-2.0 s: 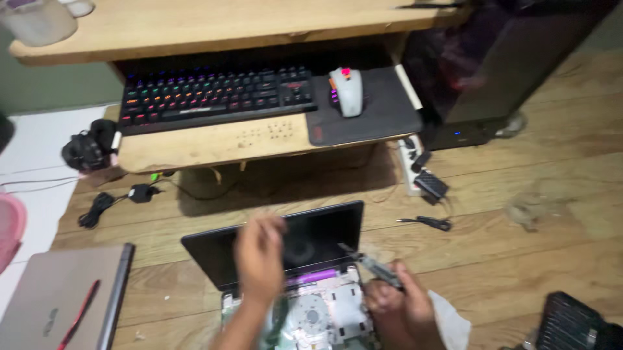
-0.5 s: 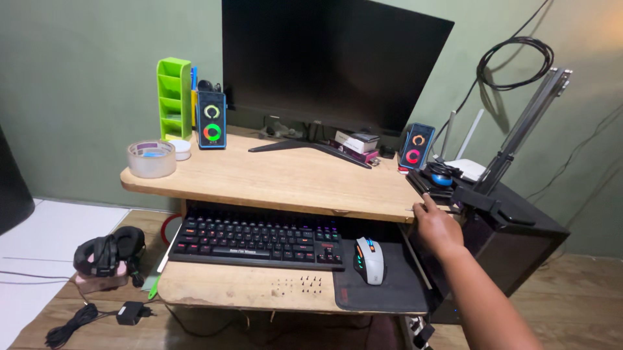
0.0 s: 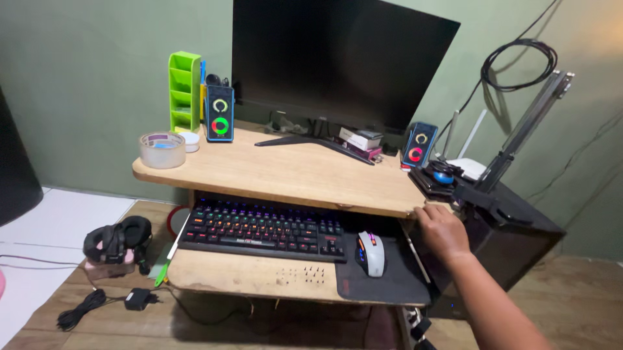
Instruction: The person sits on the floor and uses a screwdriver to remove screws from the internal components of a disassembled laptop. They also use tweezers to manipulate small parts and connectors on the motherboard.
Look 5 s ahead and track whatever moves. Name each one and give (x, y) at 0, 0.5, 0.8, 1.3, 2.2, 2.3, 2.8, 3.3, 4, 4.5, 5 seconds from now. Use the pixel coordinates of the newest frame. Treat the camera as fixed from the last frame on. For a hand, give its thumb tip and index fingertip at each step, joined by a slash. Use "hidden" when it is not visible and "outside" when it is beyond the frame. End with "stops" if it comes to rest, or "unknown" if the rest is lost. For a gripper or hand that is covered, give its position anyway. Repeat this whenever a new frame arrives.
black tweezers: (382, 266) outside outside outside outside outside outside outside stops
left hand: (279, 331)/(274, 324) outside outside outside outside outside outside outside outside outside outside
right hand: (423, 219)/(418, 209) outside outside outside outside outside outside outside stops

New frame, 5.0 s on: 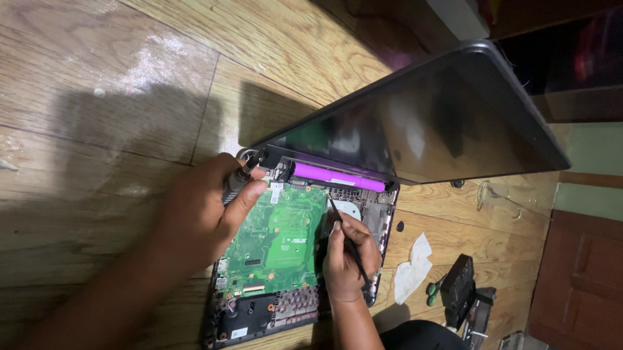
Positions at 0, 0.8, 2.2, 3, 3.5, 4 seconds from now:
black tweezers: (350, 242) (354, 241) (364, 232) stops
right hand: (340, 224)/(344, 228) (343, 224)/(346, 226) (353, 220)/(358, 225) stops

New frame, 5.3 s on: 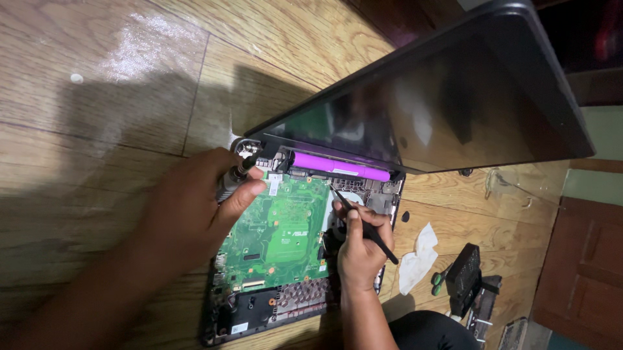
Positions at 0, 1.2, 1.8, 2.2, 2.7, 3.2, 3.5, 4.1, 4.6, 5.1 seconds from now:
grey precision screwdriver: (235, 176) (231, 178) (233, 177) (231, 178) (231, 179) (232, 179) (231, 180) (230, 181) (206, 180) (419, 271)
black tweezers: (364, 225) (362, 226) (359, 228) (359, 228) (361, 229) (360, 230) (360, 230) (361, 230) (380, 228) (482, 283)
left hand: (262, 189)/(249, 176) (259, 190)/(247, 177) (260, 192)/(247, 179) (260, 193)/(247, 180) (260, 193)/(246, 181) (258, 193)/(247, 181) (259, 193)/(246, 182) (260, 193)/(247, 184) (236, 185)/(225, 172) (425, 292)/(428, 263)
right hand: (355, 213)/(359, 219) (352, 214)/(356, 220) (349, 216)/(355, 222) (349, 215)/(354, 221) (350, 216)/(355, 220) (347, 218)/(354, 220) (348, 218)/(355, 220) (348, 217)/(353, 220) (369, 215)/(374, 217) (479, 278)/(479, 277)

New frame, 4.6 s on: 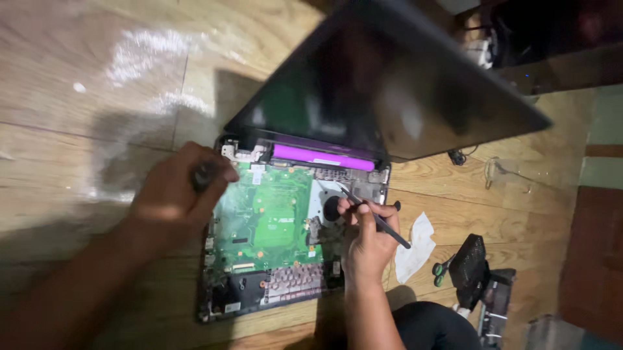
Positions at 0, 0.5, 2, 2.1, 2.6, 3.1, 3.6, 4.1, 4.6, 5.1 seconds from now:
grey precision screwdriver: (202, 175) (408, 254) (166, 165) (154, 163) (144, 154) (143, 151) (143, 149) (142, 151) (140, 151) (176, 183)
black tweezers: (376, 218) (485, 269) (353, 216) (338, 215) (318, 205) (318, 204) (317, 204) (317, 204) (335, 203) (400, 213)
left hand: (228, 178)/(220, 168) (415, 274)/(419, 246) (207, 184)/(197, 187) (195, 179)/(185, 181) (184, 172)/(184, 177) (182, 169)/(183, 175) (181, 168)/(182, 174) (182, 170)/(183, 176) (178, 169)/(177, 177) (206, 210)/(197, 211)
right hand: (364, 206)/(370, 207) (481, 264)/(482, 263) (340, 209)/(346, 202) (323, 199)/(332, 195) (306, 189)/(314, 193) (307, 188)/(313, 192) (306, 187)/(313, 192) (306, 187)/(311, 191) (322, 189)/(329, 189) (401, 216)/(401, 199)

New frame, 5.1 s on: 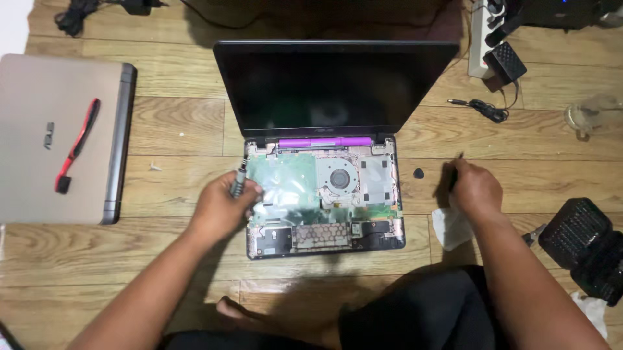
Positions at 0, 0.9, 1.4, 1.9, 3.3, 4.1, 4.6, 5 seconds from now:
grey precision screwdriver: (239, 181) (489, 187) (453, 167) (497, 184) (484, 150) (359, 200) (330, 155) (327, 151)
black tweezers: (455, 175) (537, 167) (514, 173) (492, 179) (474, 150) (445, 166) stops
left hand: (258, 192)/(256, 195) (436, 205)/(430, 204) (434, 180)/(430, 175) (425, 153)/(426, 146) (356, 215)/(350, 204) (308, 189)/(330, 186) (271, 190)/(260, 164) (279, 193)/(266, 169)
right hand: (456, 177)/(451, 162) (520, 168)/(506, 161) (444, 169)/(456, 172) (481, 183)/(474, 181) (476, 156)/(479, 149) (365, 210)/(365, 196) (332, 165)/(329, 149) (327, 162)/(324, 145)

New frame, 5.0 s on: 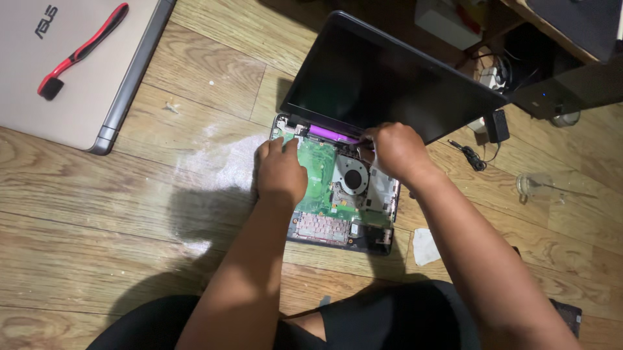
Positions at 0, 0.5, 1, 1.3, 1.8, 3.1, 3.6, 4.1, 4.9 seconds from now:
grey precision screwdriver: (365, 144) (356, 143) (356, 142) (353, 143) (350, 140) (359, 134) (361, 136) stops
left hand: (298, 167)/(293, 139) (299, 167)/(294, 140) (298, 167)/(295, 143) (299, 167)/(295, 144) (300, 168)/(296, 145) (295, 169)/(296, 156) stops
right hand: (362, 154)/(363, 137) (359, 152)/(358, 143) (367, 148)/(362, 140) (352, 144)/(369, 145) (355, 145)/(350, 131) (355, 140)/(360, 121) (356, 139)/(366, 123) stops

